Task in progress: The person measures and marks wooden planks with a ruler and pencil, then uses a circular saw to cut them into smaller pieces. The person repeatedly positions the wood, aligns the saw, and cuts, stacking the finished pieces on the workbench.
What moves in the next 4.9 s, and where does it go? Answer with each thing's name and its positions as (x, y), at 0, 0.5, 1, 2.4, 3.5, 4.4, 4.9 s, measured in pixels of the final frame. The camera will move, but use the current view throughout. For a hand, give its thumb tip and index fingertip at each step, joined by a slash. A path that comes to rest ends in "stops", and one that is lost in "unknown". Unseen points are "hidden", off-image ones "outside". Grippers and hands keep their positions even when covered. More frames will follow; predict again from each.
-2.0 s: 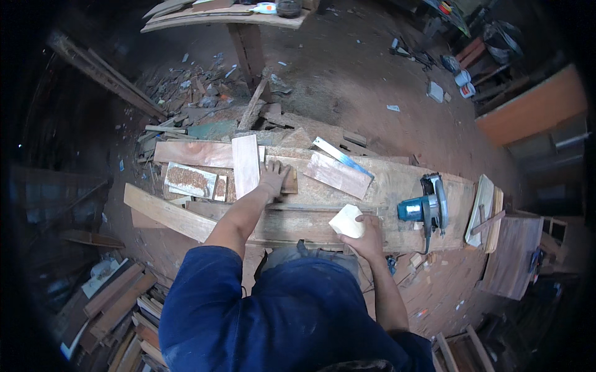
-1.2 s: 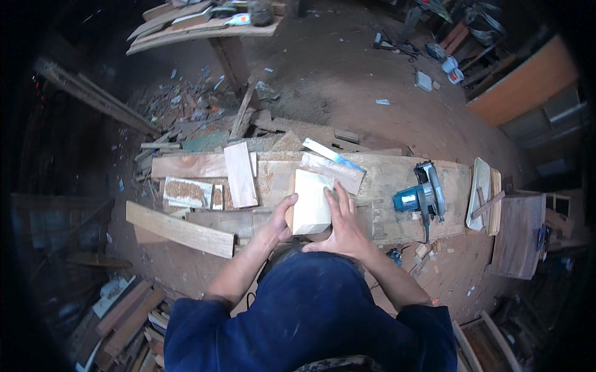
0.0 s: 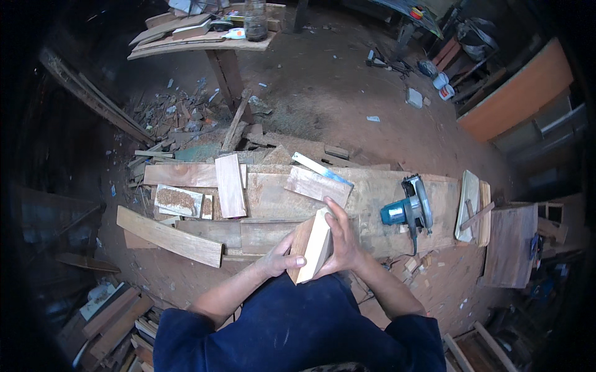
pale bevelled wood block: (318, 244) (316, 241) (316, 264) (323, 239) (423, 252) (443, 214) (443, 214)
brown bevelled wood block: (300, 246) (300, 239) (299, 263) (338, 232) (431, 243) (448, 208) (448, 208)
left hand: (303, 258)/(313, 226) (303, 241)/(321, 235) (304, 267)/(324, 249) (307, 236)/(305, 219) (421, 243)/(402, 220) (412, 201)/(397, 201) (389, 206)/(385, 209)
right hand: (306, 279)/(325, 215) (309, 283)/(323, 211) (308, 295)/(322, 243) (322, 255)/(340, 233) (419, 258)/(403, 244) (414, 237)/(410, 237) (406, 239)/(404, 241)

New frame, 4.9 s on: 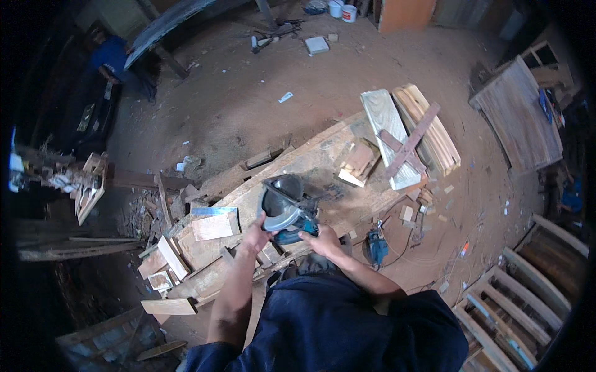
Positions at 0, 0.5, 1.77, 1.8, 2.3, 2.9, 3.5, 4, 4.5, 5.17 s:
left hand: (265, 212)/(273, 213) (291, 235)/(291, 230) (304, 227)/(302, 225) (304, 227)/(301, 225) (303, 213)/(307, 222) (297, 204)/(310, 208) (272, 260)/(288, 256) (258, 285)/(262, 285) (251, 264)/(244, 266) (209, 281)/(211, 281)
right hand: (302, 236)/(310, 234) (314, 237)/(327, 235) (315, 228)/(320, 225) (315, 229)/(319, 225) (308, 232)/(319, 226) (312, 231)/(323, 232) (321, 220)/(322, 232) (327, 221)/(321, 240) (292, 251)/(300, 245) (254, 266)/(263, 269)

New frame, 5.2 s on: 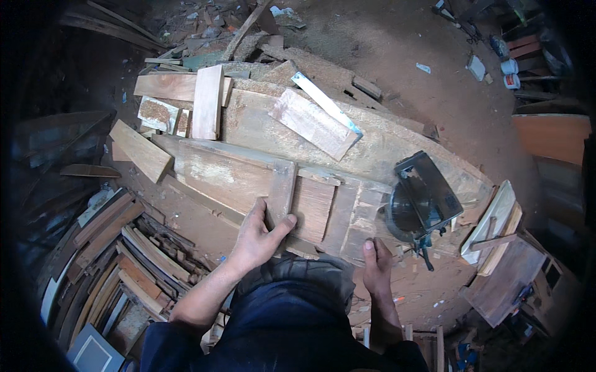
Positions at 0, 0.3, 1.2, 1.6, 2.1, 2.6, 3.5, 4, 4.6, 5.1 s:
thick pinkish plank: (208, 102) (208, 102) (208, 102) (210, 101) (201, 110) (166, 158) (191, 165) (226, 173) (250, 185) (244, 188)
long wooden jig with crossbar: (251, 186) (247, 184) (244, 171) stops
left hand: (293, 218)/(276, 206) (312, 211)/(290, 204) (219, 128)/(212, 129) (217, 113)/(211, 119) (184, 123)/(192, 124) (177, 161)/(212, 193) (181, 175)/(194, 159) (187, 160)/(204, 160) (220, 178)/(220, 169) (212, 186)/(214, 177)
right hand: (366, 242)/(363, 246) (366, 223)/(359, 227) (485, 260)/(501, 260) (434, 288)/(432, 289) (462, 245)/(477, 249) (191, 115)/(204, 89) (259, 142)/(250, 131) (280, 179)/(278, 174) (310, 203)/(313, 199) (338, 207)/(340, 201)

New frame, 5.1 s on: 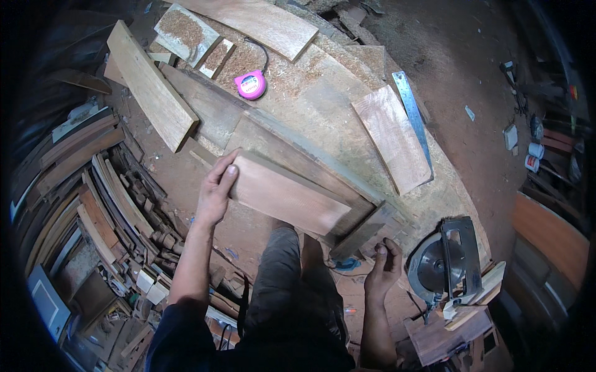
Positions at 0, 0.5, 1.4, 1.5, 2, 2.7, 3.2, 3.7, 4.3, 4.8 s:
thick pinkish plank: (287, 194) (321, 195) (327, 193) (327, 190) (302, 182) (331, 247) (374, 333) (357, 301) (347, 281) (376, 284)
left hand: (233, 168)/(236, 153) (283, 165)/(277, 146) (314, 197)/(286, 147) (315, 190)/(285, 143) (317, 208)/(319, 167) (309, 277)/(332, 218) (344, 336)/(393, 292) (350, 277)/(373, 287) (309, 252)/(326, 247) (355, 252)/(362, 249)
right hand: (383, 249)/(385, 241) (382, 239)/(383, 231) (382, 227)/(392, 216) (382, 226)/(396, 216) (359, 214)/(367, 206) (344, 273)/(364, 245) (380, 346)/(402, 322) (374, 303)/(367, 287) (406, 262)/(406, 261) (423, 274)/(426, 266)

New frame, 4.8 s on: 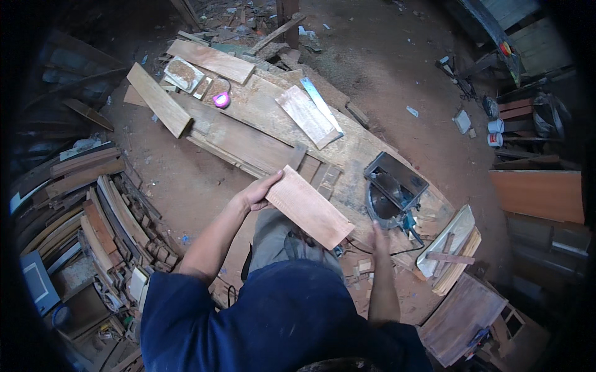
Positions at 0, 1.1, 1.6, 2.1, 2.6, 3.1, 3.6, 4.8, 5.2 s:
thick pinkish plank: (310, 207) (327, 183) (325, 181) (323, 180) (327, 184) (325, 183) (314, 176) (322, 178) (322, 178)
left hand: (279, 170)/(293, 181) (301, 165)/(289, 158) (306, 166)/(288, 156) (302, 161)/(285, 154) (289, 153)/(288, 156) (289, 152)/(288, 155) (287, 152)/(286, 155) (290, 155)/(288, 156) (310, 166)/(290, 158)
right hand: (373, 224)/(378, 222) (351, 188)/(359, 182) (348, 186)/(348, 182) (348, 185)/(347, 181) (377, 182)/(359, 177) (381, 177)/(357, 170) (325, 184)/(346, 163) (317, 155)/(332, 135) (308, 138)/(320, 109)

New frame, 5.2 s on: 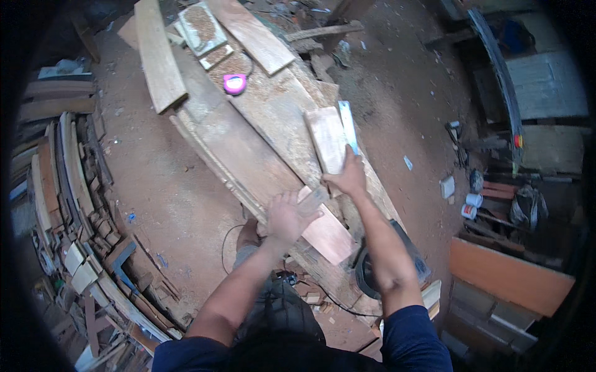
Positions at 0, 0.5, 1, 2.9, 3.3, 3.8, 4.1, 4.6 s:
light plank with bevelled ends: (329, 144) (323, 173) (317, 239) (310, 238) (337, 288) (323, 277) stops
left hand: (321, 215)/(298, 195) (309, 220)/(284, 200) (309, 258)/(323, 230) (300, 235)/(320, 228) (291, 199)/(288, 194) stops
right hand: (325, 176)/(349, 147) (355, 194)/(347, 156) (279, 247)/(299, 206) (291, 245)/(316, 221) (348, 321)/(354, 284) (342, 301)/(335, 281) stops

